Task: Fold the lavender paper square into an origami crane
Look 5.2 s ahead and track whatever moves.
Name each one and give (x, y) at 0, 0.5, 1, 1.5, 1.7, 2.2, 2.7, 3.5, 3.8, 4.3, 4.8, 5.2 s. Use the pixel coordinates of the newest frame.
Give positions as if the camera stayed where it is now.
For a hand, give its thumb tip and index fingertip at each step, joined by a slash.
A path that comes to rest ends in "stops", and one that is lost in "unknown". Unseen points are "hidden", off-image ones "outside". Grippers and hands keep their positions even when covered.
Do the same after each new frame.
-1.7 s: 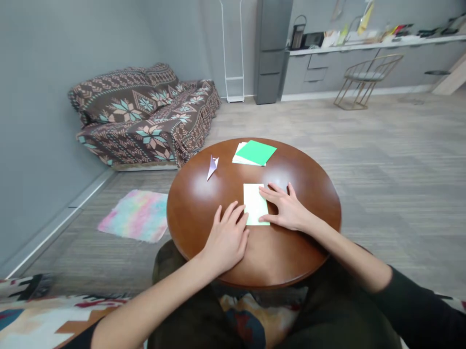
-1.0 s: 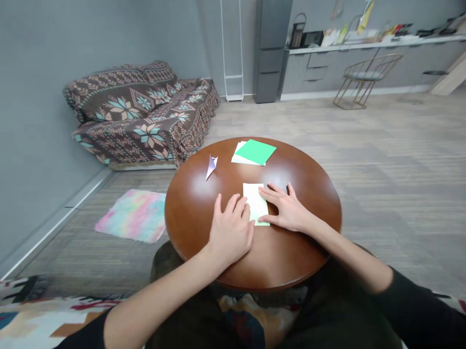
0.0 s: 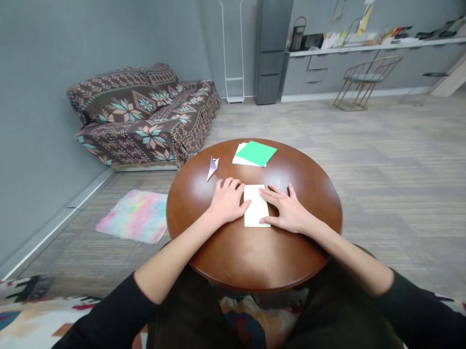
light green paper square: (256, 206) (256, 206) (256, 206) (258, 206) (257, 207) (257, 206) (256, 201) (267, 187) (264, 216) (262, 209) (271, 199) (262, 189)
left hand: (250, 200)/(245, 189) (247, 212)/(247, 205) (241, 238)/(249, 237) (254, 213)/(256, 195) (256, 215)/(256, 192) (257, 217)/(250, 189) (261, 207)/(255, 200) (262, 192)/(268, 184) (264, 199)/(270, 205) (260, 198)/(261, 211) (259, 204)/(264, 212) (245, 186)/(246, 192)

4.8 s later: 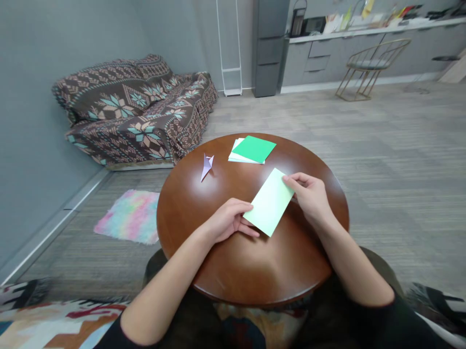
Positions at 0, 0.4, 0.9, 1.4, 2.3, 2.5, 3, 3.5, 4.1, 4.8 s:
light green paper square: (270, 202) (260, 191) (264, 204) (264, 202) (264, 205) (263, 216) (258, 213) (257, 194) (251, 195) (266, 198)
left hand: (257, 208)/(263, 218) (242, 189)/(243, 194) (241, 191)/(238, 190) (243, 191)/(242, 191) (235, 186)/(235, 189) (230, 183)/(237, 190) (258, 210)/(263, 203) (259, 207)/(254, 202) (250, 199)/(250, 188) (249, 192)/(257, 190)
right hand: (282, 177)/(285, 185) (273, 189)/(273, 187) (276, 195)/(280, 199) (281, 194)/(280, 197) (279, 197)/(281, 204) (277, 202)/(278, 207) (272, 183)/(273, 173) (251, 196)/(255, 204) (262, 198)/(266, 203) (276, 197)/(271, 197)

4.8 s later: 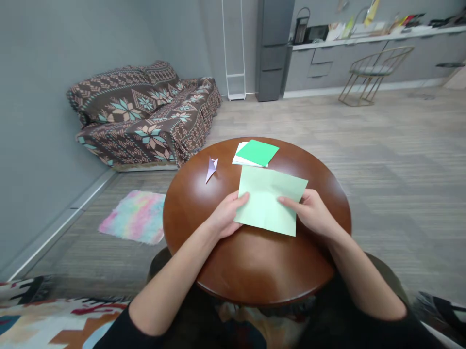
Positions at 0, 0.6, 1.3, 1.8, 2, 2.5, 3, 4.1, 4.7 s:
light green paper square: (269, 200) (263, 194) (260, 221) (262, 212) (264, 211) (265, 217) (267, 223) (267, 225) (268, 214)
left hand: (253, 194)/(260, 192) (245, 186)/(251, 186) (259, 201)/(260, 198) (260, 202)/(259, 200) (259, 199)/(261, 200) (262, 203)/(262, 204) (259, 197)/(259, 200) (259, 197)/(257, 204) (253, 203)/(254, 198)
right hand: (279, 199)/(274, 199) (285, 205)/(265, 193) (262, 208)/(259, 211) (267, 209)/(265, 207) (267, 210)/(265, 204) (269, 204)/(269, 209) (271, 202)/(269, 210) (269, 203)/(273, 213) (269, 211)/(272, 203)

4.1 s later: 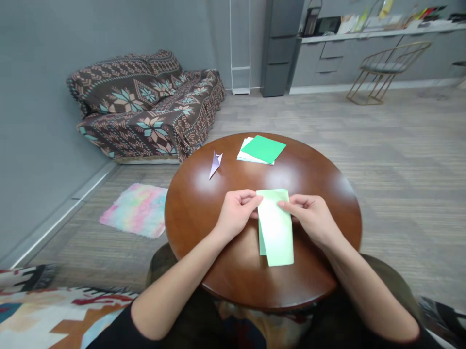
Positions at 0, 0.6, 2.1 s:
light green paper square: (275, 226) (274, 214) (275, 208)
left hand: (267, 196)/(265, 203) (259, 201)/(261, 197) (271, 225)/(269, 201)
right hand: (277, 203)/(281, 213) (276, 211)/(278, 203) (281, 219)/(288, 204)

